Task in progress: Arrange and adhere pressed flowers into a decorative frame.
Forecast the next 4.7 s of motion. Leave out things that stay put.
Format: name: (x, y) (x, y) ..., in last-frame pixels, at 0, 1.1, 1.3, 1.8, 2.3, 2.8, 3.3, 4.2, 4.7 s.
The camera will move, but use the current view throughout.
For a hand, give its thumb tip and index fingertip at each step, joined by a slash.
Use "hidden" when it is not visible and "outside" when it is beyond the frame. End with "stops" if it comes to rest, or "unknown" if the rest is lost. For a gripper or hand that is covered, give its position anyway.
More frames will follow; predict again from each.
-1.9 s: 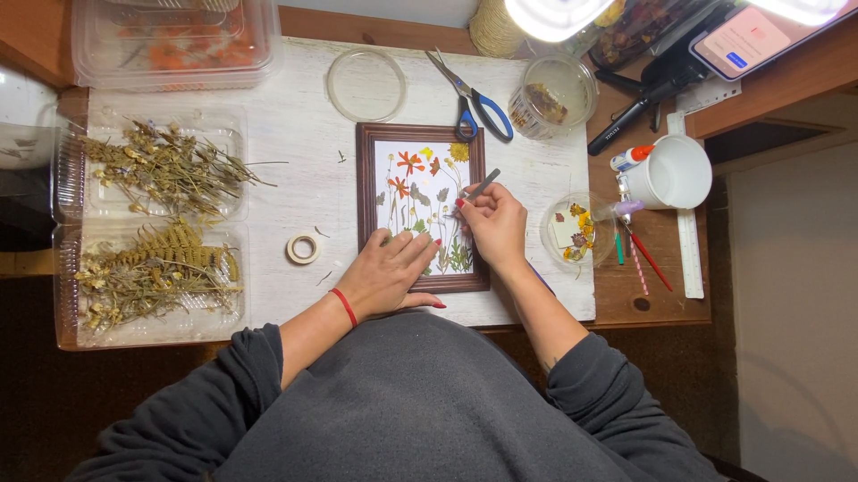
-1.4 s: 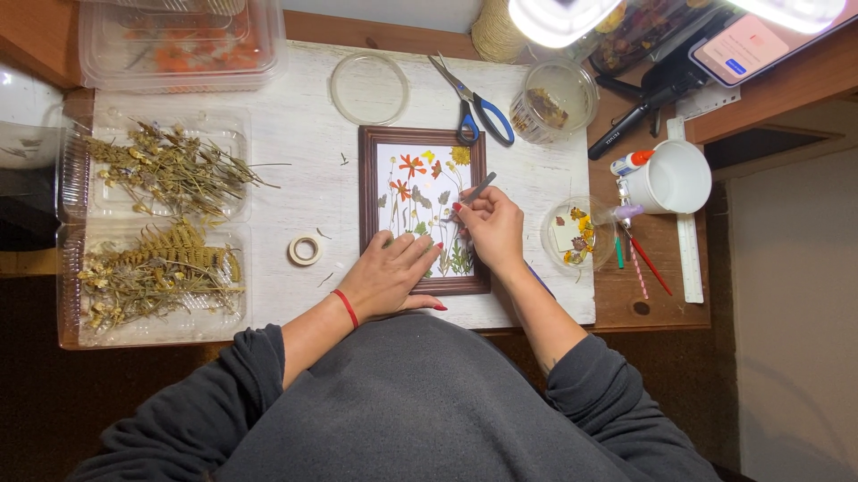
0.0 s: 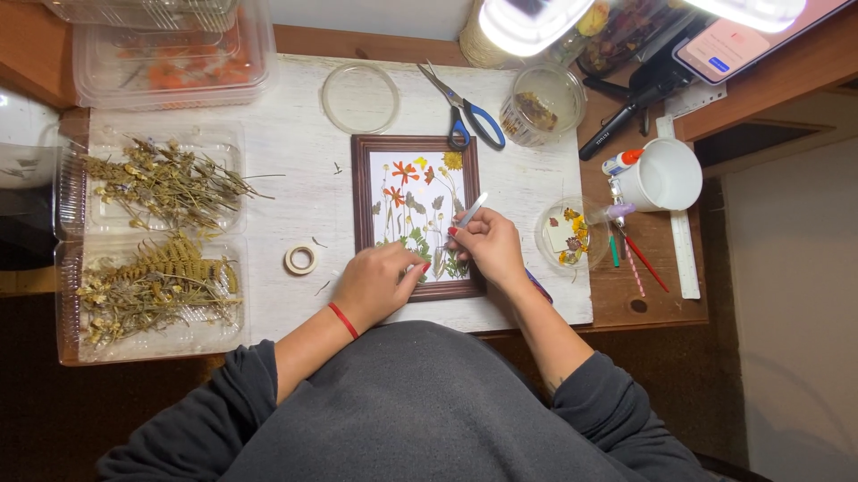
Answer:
metal tweezers: (468, 216) (468, 211) (477, 208) (469, 210) (473, 212) (493, 213) (495, 213) (491, 217) (489, 223)
left hand: (421, 269)/(419, 269) (435, 263)/(437, 273) (433, 262)/(434, 270) (429, 260)/(430, 271) (429, 262)/(431, 272) (431, 263)/(433, 270) (428, 272)/(426, 274) (430, 270)/(432, 251) (415, 259)/(417, 252)
right hand: (453, 230)/(455, 221) (453, 227)/(455, 217) (461, 223)/(465, 211) (454, 224)/(460, 212) (458, 223)/(462, 214) (479, 225)/(481, 215) (482, 224)/(484, 211) (472, 226)/(476, 214) (477, 233)/(480, 220)

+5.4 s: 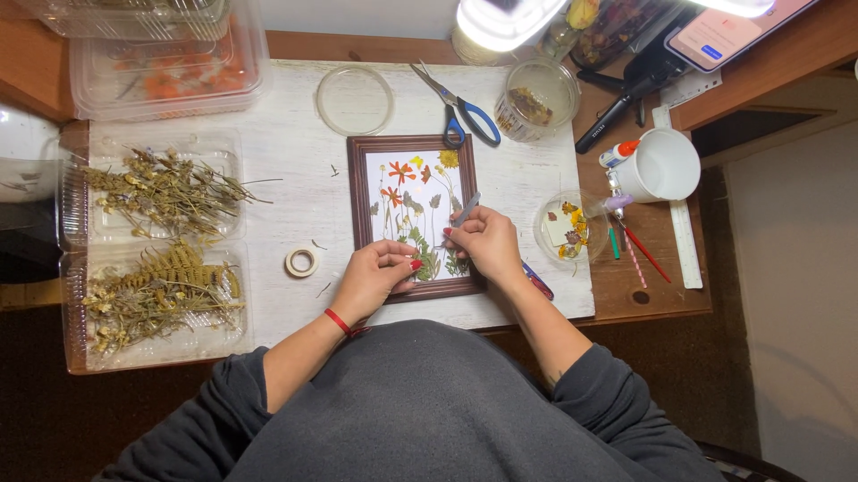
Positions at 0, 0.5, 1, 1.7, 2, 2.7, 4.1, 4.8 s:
metal tweezers: (463, 216) (462, 213) (463, 214) (484, 212) hidden hidden (492, 219) (471, 210)
left hand: (413, 265)/(417, 253) (424, 268)/(428, 259) (427, 266)/(431, 258) (404, 255)/(408, 246) (400, 253)/(405, 244) (392, 251)/(396, 242) (417, 252)/(413, 235) (431, 256)/(423, 239)
right hand: (448, 230)/(452, 221) (449, 229)/(453, 221) (451, 232)/(454, 221) (477, 222)/(473, 225) (452, 245)/(451, 232) (458, 287)/(440, 267) (484, 226)/(474, 236) (459, 224)/(458, 212)

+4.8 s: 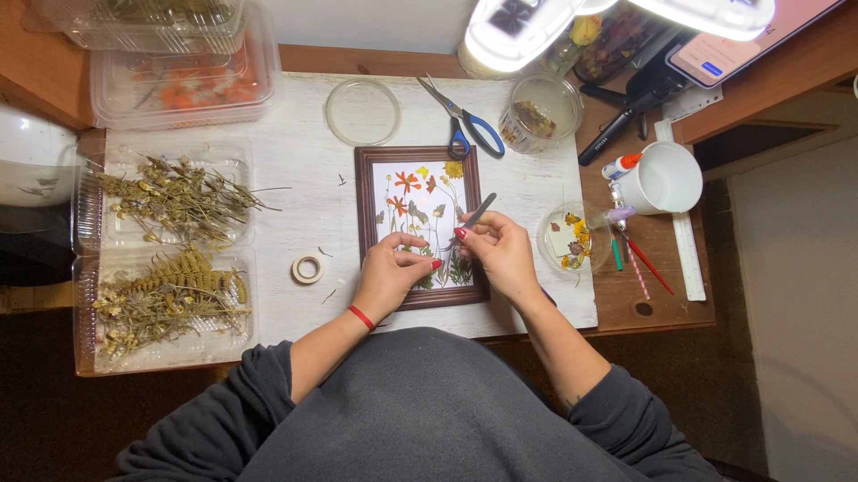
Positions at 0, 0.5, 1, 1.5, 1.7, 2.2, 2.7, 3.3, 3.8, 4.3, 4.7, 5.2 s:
metal tweezers: (473, 218) (489, 209) (482, 214) (477, 218) (477, 218) (476, 219) (480, 221) (481, 224) (481, 223) (485, 210) (448, 173) (443, 175)
left hand: (433, 264)/(425, 247) (430, 273)/(431, 264) (436, 295)/(443, 274) (439, 298)/(444, 273) (440, 301)/(443, 273) (443, 305)/(443, 272) (444, 306)/(445, 271) (444, 304)/(443, 272) (445, 305)/(444, 273) (442, 306)/(443, 272) (435, 310)/(436, 277) (434, 310)/(434, 276)
right hand: (462, 233)/(460, 221) (479, 220)/(479, 210) (472, 224)/(475, 215) (467, 228)/(470, 220) (466, 228)/(470, 220) (466, 228)/(468, 221) (471, 230)/(474, 223) (472, 231)/(476, 226) (471, 231)/(475, 226) (475, 218)/(479, 210) (444, 190)/(449, 175) (442, 195)/(444, 181)

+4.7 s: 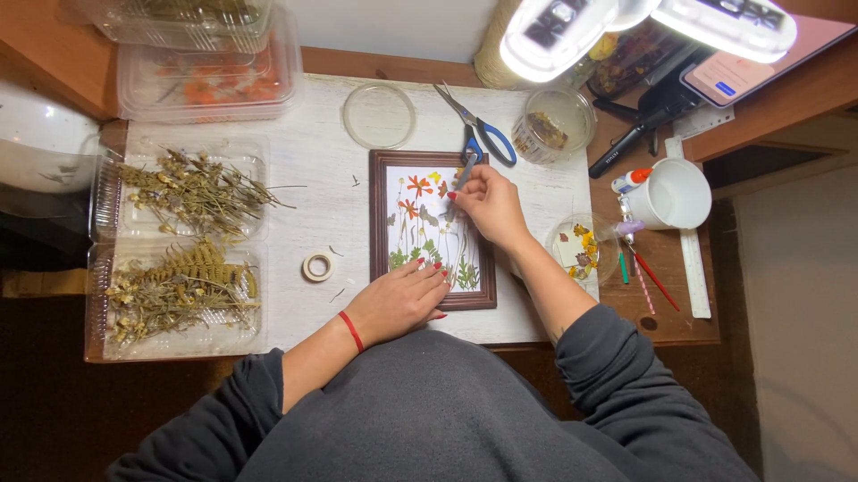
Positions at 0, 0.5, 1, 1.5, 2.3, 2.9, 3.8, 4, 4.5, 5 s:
left hand: (443, 314)/(445, 281) (442, 314)/(443, 280) (440, 292)/(432, 248) (441, 281)/(434, 239) (441, 283)/(432, 242) (442, 282)/(432, 240) (441, 281)/(431, 239) (442, 282)/(429, 238) (444, 285)/(430, 231) (428, 255)/(414, 214)

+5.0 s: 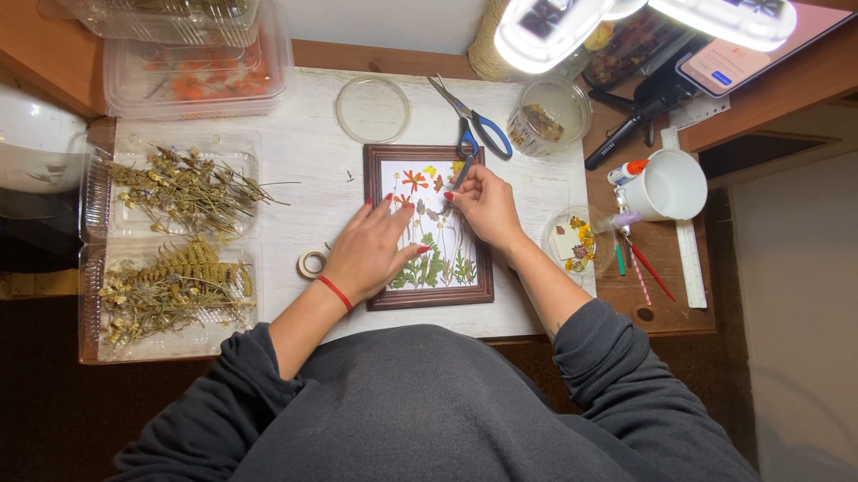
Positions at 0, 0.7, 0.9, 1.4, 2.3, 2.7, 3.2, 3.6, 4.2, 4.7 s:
metal tweezers: (460, 179) (461, 180) (460, 181) (459, 180) (461, 179) (462, 179) (462, 179) (461, 179) (460, 180) (467, 219)
left hand: (424, 249)/(410, 208) (441, 271)/(425, 207) (442, 275)/(427, 207) (442, 281)/(426, 208) (444, 282)/(428, 210) (445, 281)/(427, 206) (444, 277)/(427, 206) (412, 242)/(393, 202) (395, 255)/(387, 233) (383, 284)/(382, 269)
right hand: (451, 196)/(457, 187) (453, 197)/(458, 187) (452, 197)/(459, 188) (452, 196)/(458, 187) (451, 196)/(458, 188) (451, 196)/(458, 188) (455, 197)/(458, 185) (452, 197)/(457, 189) (453, 198)/(458, 186) (460, 231)/(465, 221)

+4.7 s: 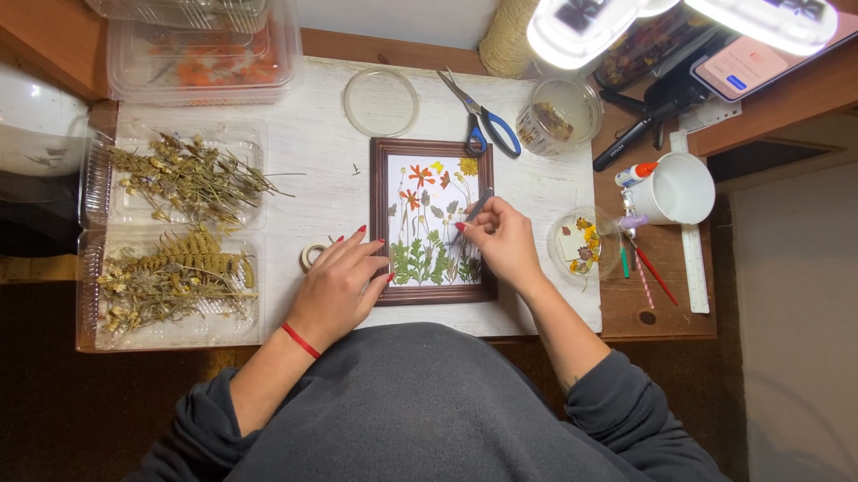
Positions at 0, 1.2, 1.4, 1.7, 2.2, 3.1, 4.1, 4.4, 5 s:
metal tweezers: (472, 214) (456, 219) (456, 218) (445, 222) (461, 209) (450, 199) stops
left hand: (385, 278)/(384, 263) (401, 249)/(410, 253) (406, 244)/(416, 250) (404, 244)/(413, 248) (372, 241)/(380, 240) (385, 245)/(391, 242) (396, 251)/(399, 246) stops
right hand: (464, 227)/(469, 216) (448, 232)/(453, 225) (446, 231)/(451, 224) (431, 237)/(438, 228) (452, 221)/(456, 213) (437, 211)/(446, 209) (438, 214)/(446, 211) (439, 215)/(446, 213) (442, 216)/(455, 216)

